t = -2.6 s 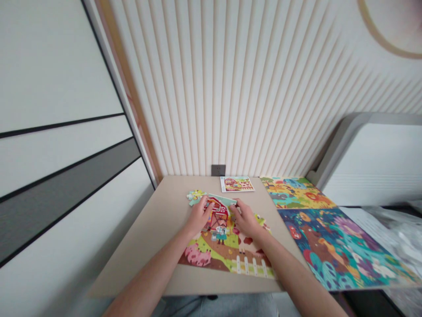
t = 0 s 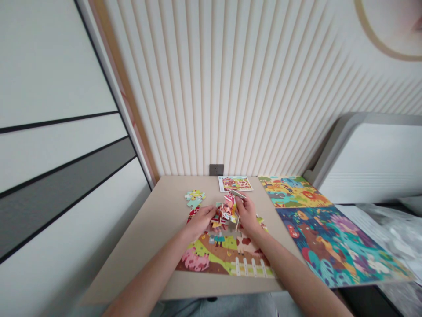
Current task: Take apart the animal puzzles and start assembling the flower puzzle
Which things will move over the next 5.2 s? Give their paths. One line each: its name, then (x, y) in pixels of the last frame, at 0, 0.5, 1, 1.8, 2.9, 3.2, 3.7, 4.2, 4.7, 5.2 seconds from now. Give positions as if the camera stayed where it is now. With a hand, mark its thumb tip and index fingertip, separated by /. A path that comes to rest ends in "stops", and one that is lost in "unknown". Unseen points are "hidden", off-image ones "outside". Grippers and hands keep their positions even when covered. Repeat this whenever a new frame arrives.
red barn puzzle section: (226, 209) (226, 208) (224, 209) (220, 206) (200, 193) (195, 190) (187, 192) (189, 194) (186, 197) (186, 197)
small bunch of colorful puzzle pieces: hidden hidden hidden (229, 237) (229, 237) (225, 241) (228, 242) (208, 208) stops

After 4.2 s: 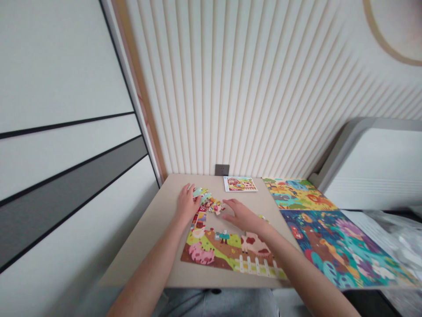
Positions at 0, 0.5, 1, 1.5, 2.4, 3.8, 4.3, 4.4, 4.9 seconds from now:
pink pig puzzle section: (201, 253) (201, 253) (203, 245) (199, 238) (199, 244) (204, 246) stops
grass and path puzzle section: (227, 250) (227, 245) (229, 240) (231, 241) (233, 234) (226, 217) (226, 212) (223, 211) (229, 218)
left hand: (200, 196)/(196, 186) (221, 221)/(227, 213) (207, 259)/(214, 228) (203, 244)/(207, 240) (198, 250)/(207, 241) (224, 219)/(228, 212) (223, 214)/(225, 212) (222, 213)/(222, 206) (229, 226)/(230, 210)
right hand: (222, 219)/(221, 203) (230, 264)/(221, 236) (231, 257)/(223, 231) (232, 260)/(225, 230) (232, 243)/(223, 235) (229, 223)/(223, 215) (236, 211)/(233, 205) (239, 206)/(236, 203) (236, 213)/(232, 202)

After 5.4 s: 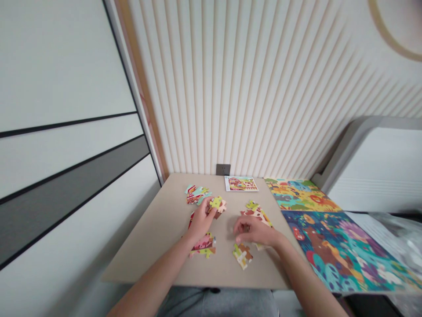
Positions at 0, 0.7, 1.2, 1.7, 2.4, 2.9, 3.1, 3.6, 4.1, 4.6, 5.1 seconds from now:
pink pig puzzle section: (203, 244) (203, 244) (203, 244) (196, 240) (210, 217) (218, 213) (218, 211) (223, 201) (225, 199) (231, 194) (224, 203)
grass and path puzzle section: (217, 205) (214, 203) (224, 212) (196, 186) (195, 190) stops
white fence puzzle pieces: (243, 255) (232, 241) (231, 214) hidden hidden hidden hidden hidden hidden hidden hidden
left hand: (216, 208)/(214, 198) (212, 206)/(211, 196) (226, 219)/(225, 214) (197, 186)/(196, 179) (208, 210)/(214, 202) (217, 217)/(219, 213) (215, 214)/(220, 207) (216, 210)/(218, 204) (214, 204)/(217, 202) (215, 208)/(221, 208) (214, 204)/(216, 190)
right hand: (236, 242)/(234, 232) (235, 256)/(230, 233) (232, 222)/(232, 209) (203, 265)/(193, 239) (220, 226)/(212, 222) (225, 216)/(220, 209) (225, 213)/(221, 207) (231, 200)/(229, 200) (233, 198)/(228, 200) (237, 194)/(232, 196) (229, 206)/(223, 202)

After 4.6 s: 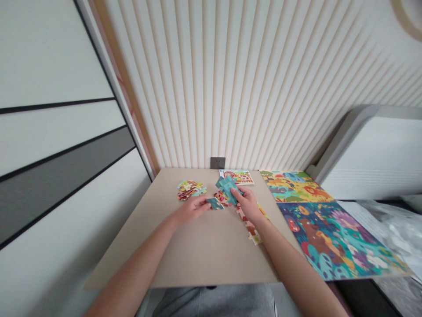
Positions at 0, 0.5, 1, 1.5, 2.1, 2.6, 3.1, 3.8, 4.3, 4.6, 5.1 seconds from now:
small bunch of colorful puzzle pieces: (222, 199) (222, 199) (222, 199) (222, 199) (217, 199) (219, 200) (223, 196) (209, 195) (198, 190) (202, 192) (198, 186)
pink pig puzzle section: (227, 188) (219, 198) (215, 201) (208, 202) (210, 204) (208, 204) (208, 204) (207, 197) (197, 191) (200, 193) (195, 188)
left hand: (210, 205)/(216, 204) (208, 200)/(210, 186) (213, 205)/(216, 206) (204, 199)/(211, 193) (209, 207)/(211, 203) (208, 210)/(211, 192) (210, 211)/(213, 196) (209, 201)/(211, 188) (192, 190)/(194, 179) (201, 199)/(199, 185) (198, 192)/(193, 180)
right hand: (233, 190)/(228, 191) (224, 201)/(218, 198) (221, 205)/(215, 201) (226, 194)/(221, 187) (221, 204)/(219, 193) (223, 208)/(220, 192) (225, 204)/(220, 191) (218, 207)/(217, 190) (215, 218)/(209, 203) (214, 219)/(208, 205) (215, 218)/(209, 207)

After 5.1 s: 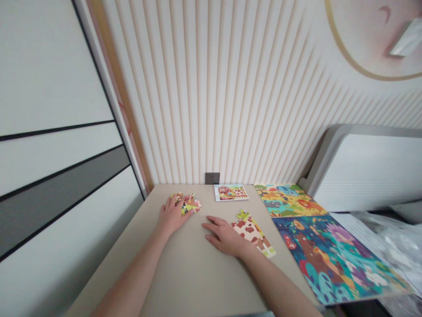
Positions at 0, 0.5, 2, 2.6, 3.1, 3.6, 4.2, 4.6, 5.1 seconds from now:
spotted cow puzzle section: (251, 232) (251, 232) hidden (219, 237) (221, 236) (219, 232) (219, 230) (218, 231) (206, 216)
white fence puzzle strip: (265, 248) (265, 248) hidden (217, 258) (218, 250) stops
left hand: (192, 209)/(187, 197) (192, 211)/(187, 196) (210, 220)/(213, 207) (215, 246)/(216, 225) (214, 244)/(215, 226) (215, 229)/(212, 229) (217, 224)/(215, 223) (218, 241)/(219, 227) (208, 212)/(207, 213)

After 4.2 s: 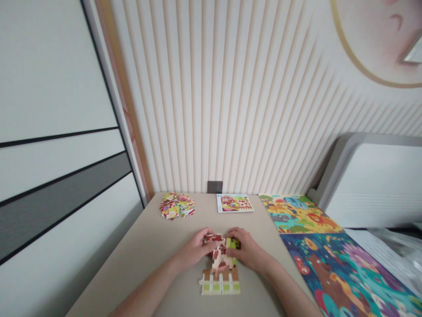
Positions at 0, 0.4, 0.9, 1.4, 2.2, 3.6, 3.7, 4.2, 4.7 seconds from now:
spotted cow puzzle section: (221, 253) (220, 253) (208, 233) (212, 238) (205, 228) (213, 245) (214, 250) (173, 206) (174, 208)
white fence puzzle strip: (221, 284) (221, 284) (221, 284) (221, 284) (216, 273) (212, 249) (212, 254) hidden hidden
left hand: (219, 241)/(217, 240) (220, 262)/(221, 244) (209, 227)/(209, 227) (213, 231)/(212, 233) (206, 229)/(205, 222) (221, 246)/(220, 235) (223, 253)/(223, 239) (178, 207)/(174, 198) (182, 215)/(175, 200)
right hand: (227, 253)/(225, 242) (232, 246)/(227, 237) (227, 276)/(221, 252) (232, 247)/(229, 232) (223, 279)/(217, 242) (225, 237)/(220, 224) (220, 241)/(216, 225) (228, 236)/(226, 225) (236, 221)/(235, 216)

